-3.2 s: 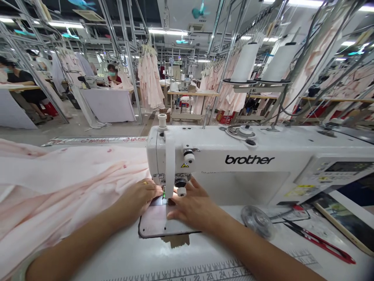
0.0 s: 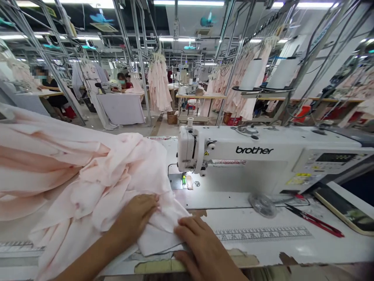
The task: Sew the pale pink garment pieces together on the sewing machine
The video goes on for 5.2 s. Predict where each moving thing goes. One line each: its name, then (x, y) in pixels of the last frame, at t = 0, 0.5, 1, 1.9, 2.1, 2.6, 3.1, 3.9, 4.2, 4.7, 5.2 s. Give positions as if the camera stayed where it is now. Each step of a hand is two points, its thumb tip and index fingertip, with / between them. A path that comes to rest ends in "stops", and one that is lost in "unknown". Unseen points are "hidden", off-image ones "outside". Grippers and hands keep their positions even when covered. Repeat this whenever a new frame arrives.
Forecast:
pale pink floral garment: (99, 180) (100, 185) (110, 183) (115, 180) (115, 180) (114, 183) (112, 182) (114, 183) (116, 182) stops
left hand: (155, 205)/(161, 205) (149, 201)/(150, 208) (167, 224)/(172, 226) (163, 193)/(168, 191) (160, 194)/(162, 195) (165, 197)/(174, 189) (167, 196)/(164, 195) (170, 204)/(170, 209) (171, 199)/(169, 207) (176, 219)/(180, 205) (179, 216)/(174, 217)
right hand: (182, 253)/(173, 237) (184, 250)/(176, 231) (179, 219)/(180, 199) (184, 226)/(171, 218) (180, 221)/(171, 218) (180, 217)/(173, 220) (170, 196)/(173, 199) (176, 218)/(175, 216) (176, 216)/(176, 217) (180, 218)/(174, 217) (185, 213)/(187, 217)

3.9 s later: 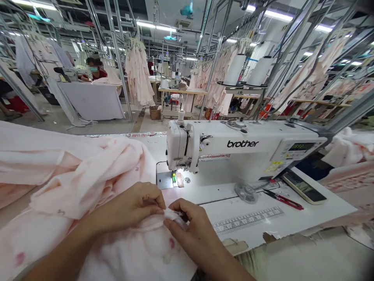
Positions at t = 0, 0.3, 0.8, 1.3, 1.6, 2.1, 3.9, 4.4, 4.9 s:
pale pink floral garment: (88, 195) (91, 194) (90, 192) (92, 194) (95, 189) (110, 183) (121, 178) (122, 171) (123, 174)
left hand: (162, 208)/(162, 214) (163, 203)/(161, 213) (170, 224)/(172, 207) (173, 220)/(167, 221) (177, 218)/(169, 222) (163, 191)/(168, 191) unknown
right hand: (170, 222)/(168, 221) (170, 220)/(170, 221) (174, 221)/(168, 222) (179, 215)/(181, 219) (182, 230)/(173, 237) (179, 212)/(179, 213) (180, 195)/(183, 199) (181, 193)/(183, 196) (184, 199)/(181, 195)

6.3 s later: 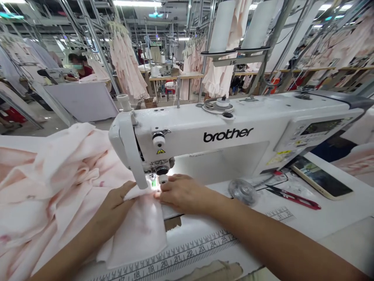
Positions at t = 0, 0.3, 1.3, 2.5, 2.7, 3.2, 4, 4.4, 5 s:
pale pink floral garment: (73, 191) (73, 190) (64, 191) (61, 184) (58, 187) (58, 188) (56, 190) stops
left hand: (141, 194)/(145, 197) (140, 196)/(141, 203) (128, 218)/(154, 200) (142, 201)/(153, 200) (141, 203)/(147, 206) (145, 204)/(151, 210) (145, 207)/(155, 209) (144, 212)/(160, 208) (142, 202)/(157, 196)
right hand: (162, 199)/(159, 200) (164, 199)/(161, 199) (161, 197)/(161, 195) (159, 221)/(161, 215) (159, 226)/(160, 218) (159, 215)/(166, 211) (158, 209)/(167, 208) (157, 207)/(159, 207) (159, 197)/(157, 198)

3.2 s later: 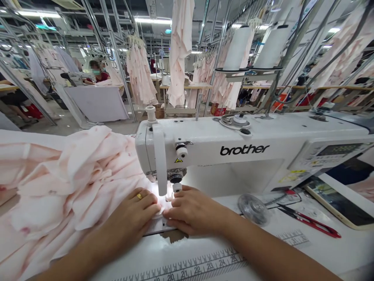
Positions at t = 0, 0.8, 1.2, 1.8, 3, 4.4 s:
pale pink floral garment: (76, 186) (75, 188) (74, 185) (73, 187) (71, 186) (54, 185)
left hand: (153, 211)/(159, 218) (154, 214)/(163, 218) (152, 219)/(167, 216) (150, 208)/(166, 204) (151, 192)/(162, 196) (143, 190)/(154, 188)
right hand: (167, 224)/(173, 221) (167, 217)/(175, 217) (165, 216)/(166, 215) (168, 205)/(165, 206) (167, 205)/(169, 202) (172, 192)/(177, 193)

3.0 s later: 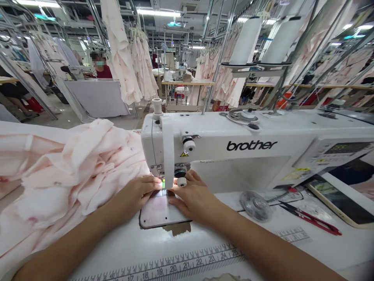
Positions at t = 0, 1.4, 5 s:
pale pink floral garment: (76, 178) (58, 176) hidden
left hand: (154, 186)/(165, 190) (146, 184)/(157, 183) unknown
right hand: (170, 199)/(172, 197) (175, 187)/(180, 188) unknown

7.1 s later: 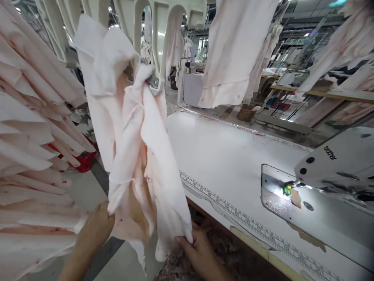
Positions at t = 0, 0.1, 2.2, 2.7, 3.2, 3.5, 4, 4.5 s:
pale pink floral garment: (137, 152) (139, 153) (215, 156) (209, 158) (236, 165) (239, 168) (249, 165) (239, 163)
left hand: (114, 215)/(111, 215) (110, 220)/(107, 222) unknown
right hand: (177, 234)/(173, 236) (182, 231)/(177, 233) (287, 240)/(274, 215) (260, 223)/(255, 198) (300, 234)/(286, 209) (296, 246)/(302, 223) (278, 258)/(266, 239) (272, 257)/(263, 235)

